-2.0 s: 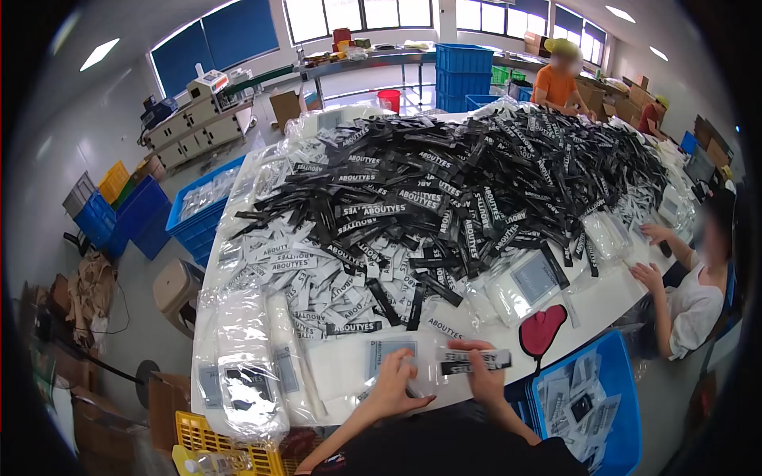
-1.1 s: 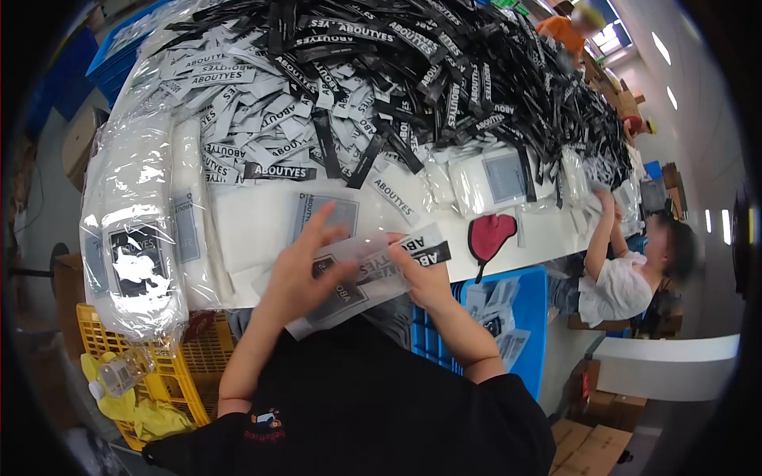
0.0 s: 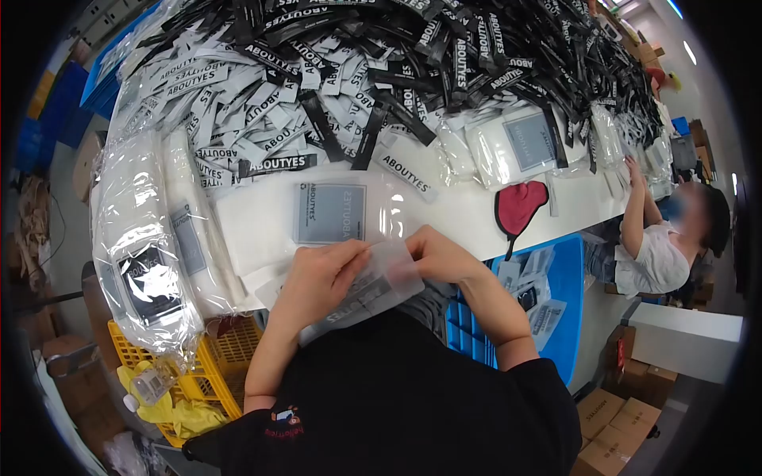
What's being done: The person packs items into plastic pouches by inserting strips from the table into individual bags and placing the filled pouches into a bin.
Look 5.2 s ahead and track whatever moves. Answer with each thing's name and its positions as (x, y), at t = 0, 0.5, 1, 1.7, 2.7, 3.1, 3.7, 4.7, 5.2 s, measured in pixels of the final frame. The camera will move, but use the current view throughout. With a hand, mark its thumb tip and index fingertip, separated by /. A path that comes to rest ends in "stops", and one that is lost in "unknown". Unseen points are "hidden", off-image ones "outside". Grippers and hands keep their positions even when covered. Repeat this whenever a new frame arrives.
frosted plastic pouch with grey label: (363, 289) (373, 271) hidden hidden hidden hidden hidden hidden hidden
black and white ABOUTYES strips: (361, 300) (376, 281) hidden hidden hidden hidden hidden hidden hidden
frosted plastic pouch with grey label: (319, 214) (319, 214) (319, 214) (299, 218) (301, 217) (319, 244) (317, 246) (338, 266) (373, 267)
black and white ABOUTYES strips: hidden hidden hidden (382, 145) (466, 203) (469, 251) (405, 232) (449, 231) (449, 265)
left hand: (365, 256)/(365, 252) (372, 246)/(361, 249) (395, 259)/(400, 224) (331, 232)/(333, 213) (342, 232)/(330, 248) (374, 252)/(354, 269) (378, 272)/(360, 279) (396, 286)/(382, 245) (433, 305)/(425, 256)
right hand: (393, 273)/(385, 270) (392, 258)/(387, 253) (498, 279)/(486, 247) (393, 165)/(386, 147) (442, 201)/(449, 189) (444, 220)/(443, 214) (379, 268)/(380, 252) (429, 226)/(433, 231) (430, 258)/(427, 238)

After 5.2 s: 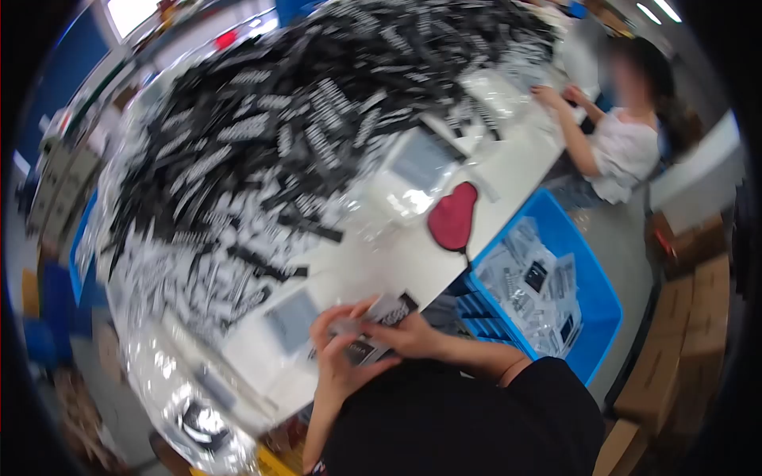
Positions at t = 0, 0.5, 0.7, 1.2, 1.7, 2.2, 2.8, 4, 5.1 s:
frosted plastic pouch with grey label: (351, 345) (352, 342) (370, 358) (393, 354) (439, 351) (539, 296) hidden hidden hidden
black and white ABOUTYES strips: (383, 325) (393, 331) (400, 356) (430, 357) (489, 357) hidden hidden hidden hidden
frosted plastic pouch with grey label: (286, 326) (286, 326) (286, 326) (286, 326) (286, 326) (286, 326) (286, 326) (286, 326) (269, 340)
black and white ABOUTYES strips: hidden hidden hidden hidden hidden hidden hidden (434, 134) (384, 246)
left hand: (396, 357)/(350, 333) (358, 329)/(352, 331) (378, 336)/(373, 336) (424, 341)/(409, 340) (490, 326)/(483, 327) (402, 330)/(386, 309) (376, 322)/(365, 304) (347, 335)/(336, 317) (293, 342)/(295, 344)
right hand: (364, 328)/(354, 315) (402, 310)/(395, 292) (420, 328)/(415, 329) (436, 337)/(425, 335) (505, 341)/(498, 337) (550, 279)/(565, 277) (532, 309)/(543, 303) (439, 148)/(443, 135) (368, 244)/(371, 237)

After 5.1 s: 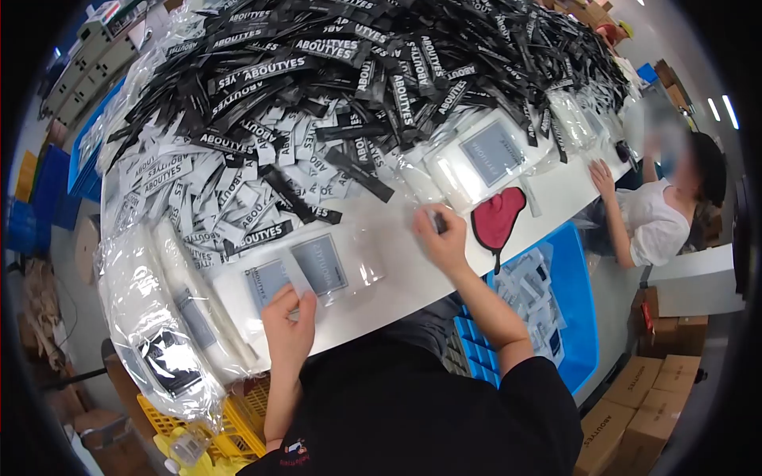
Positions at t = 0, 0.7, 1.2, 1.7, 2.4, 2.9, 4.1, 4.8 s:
frosted plastic pouch with grey label: (274, 283) (287, 295) (291, 292) (317, 313) (340, 321) (359, 309) hidden hidden
black and white ABOUTYES strips: (438, 221) (367, 290) (361, 295) (389, 276) (399, 287) (373, 310) hidden hidden
frosted plastic pouch with grey label: (321, 264) (321, 264) (321, 264) (321, 264) (321, 264) (321, 264) (321, 264) (241, 292)
left hand: (309, 294)/(310, 297) (349, 316)/(333, 318) (344, 313)/(335, 321) (374, 329)/(376, 304) (393, 329)/(366, 281) (348, 298)/(346, 293) (383, 285)/(383, 260) (301, 276)/(294, 284)
right hand: (423, 214)/(428, 208) (340, 312)/(350, 293) (349, 306)/(340, 280) (361, 301)/(364, 293) (384, 289)/(377, 281) (396, 295)/(386, 279) (396, 242)/(384, 200) (381, 164)/(390, 171)

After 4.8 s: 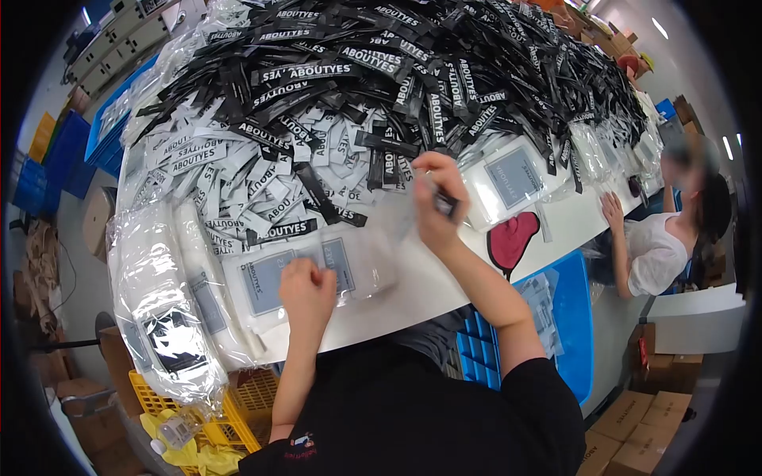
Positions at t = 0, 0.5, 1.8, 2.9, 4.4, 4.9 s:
frosted plastic pouch with grey label: (272, 280) (301, 277) (395, 309) (398, 319) hidden hidden
black and white ABOUTYES strips: (442, 200) (475, 285) (411, 304) (390, 314) hidden hidden
frosted plastic pouch with grey label: (333, 268) (333, 268) (333, 268) (333, 268) (317, 272) (306, 273)
black and white ABOUTYES strips: hidden hidden hidden hidden (396, 165) (437, 227)
left hand: (322, 274)/(315, 281) (336, 281)/(327, 288) (372, 330)/(369, 337) (354, 300)/(352, 299) (354, 304)/(351, 276) (342, 297)/(335, 273)
right hand: (417, 176)/(425, 183) (443, 259)/(436, 269) (393, 324)/(391, 305) (417, 287)/(411, 273) (405, 173)/(406, 147) (427, 233)/(434, 224)

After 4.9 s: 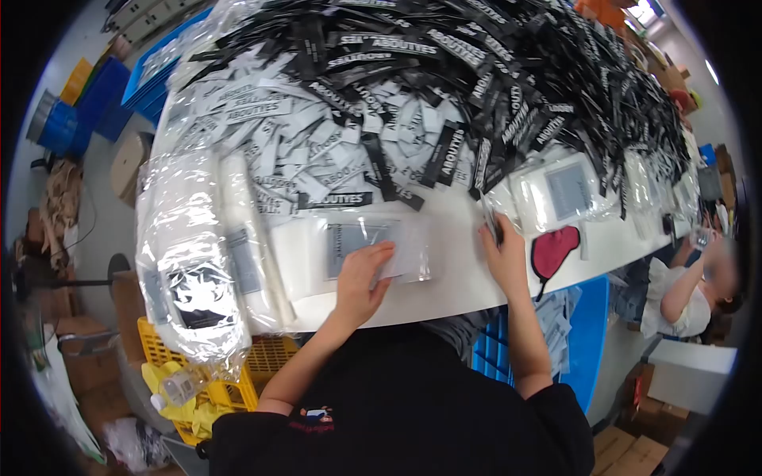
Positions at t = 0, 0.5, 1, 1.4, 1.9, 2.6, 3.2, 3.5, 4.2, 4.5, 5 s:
frosted plastic pouch with grey label: (361, 248) (357, 251) (360, 263) (336, 282) (337, 270) (347, 275) (331, 272) (370, 283) (375, 279) (383, 293) (391, 316)
black and white ABOUTYES strips: (493, 224) (495, 274) (451, 268) (397, 293) (381, 289) (391, 310) (431, 273) (469, 260) (453, 267) (448, 268) (392, 323)
left hand: (389, 278)/(389, 252) (388, 275)/(389, 258) (386, 290)/(397, 267) (351, 320)/(349, 291) (352, 298)/(348, 289) (391, 303)/(394, 282) (411, 320)/(421, 263) (400, 304)/(399, 237) (407, 296)/(386, 244) (376, 264)/(377, 263) (398, 284)/(398, 280)
right hand: (483, 228)/(490, 220) (484, 252)/(476, 261) (429, 259)/(425, 276) (377, 301)/(387, 303) (359, 309)/(365, 294) (410, 302)/(392, 274) (402, 291)/(401, 275) (438, 266)/(438, 262) (411, 275)/(403, 256) (447, 251)/(441, 236) (426, 302)/(418, 300)

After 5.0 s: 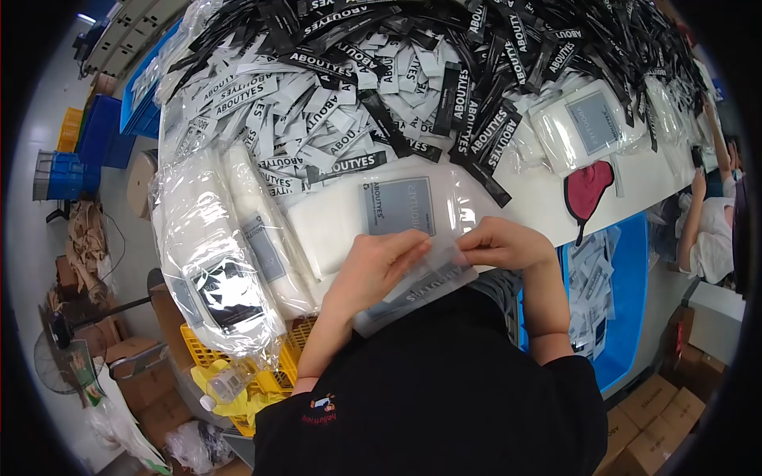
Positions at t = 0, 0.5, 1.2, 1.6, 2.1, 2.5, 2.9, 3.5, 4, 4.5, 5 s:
frosted plastic pouch with grey label: (417, 283) (421, 281) (425, 275) (430, 243) hidden hidden hidden hidden hidden hidden hidden
black and white ABOUTYES strips: (423, 289) (423, 292) (428, 285) (432, 258) hidden hidden hidden hidden hidden hidden hidden
black and white ABOUTYES strips: hidden hidden hidden hidden hidden hidden hidden hidden (473, 169) (435, 126) (487, 105)
left hand: (423, 246)/(423, 242) (429, 240)/(429, 235) (435, 230)/(434, 229) (425, 226)/(421, 221) (409, 219)/(407, 214) (406, 221)/(403, 218) (408, 221)/(406, 218) (409, 219)/(407, 217) (407, 218)/(405, 216) (404, 215)/(402, 210) (397, 214)/(395, 208)
right hand: (457, 261)/(449, 259) (458, 261)/(452, 260) (449, 253)/(447, 254) (455, 235)/(444, 231) (595, 279)/(590, 249) (425, 339)/(423, 328) (424, 306)/(429, 298) (445, 401)/(440, 392) (475, 182)/(475, 161) (439, 138)/(447, 126) (480, 83)/(485, 87)

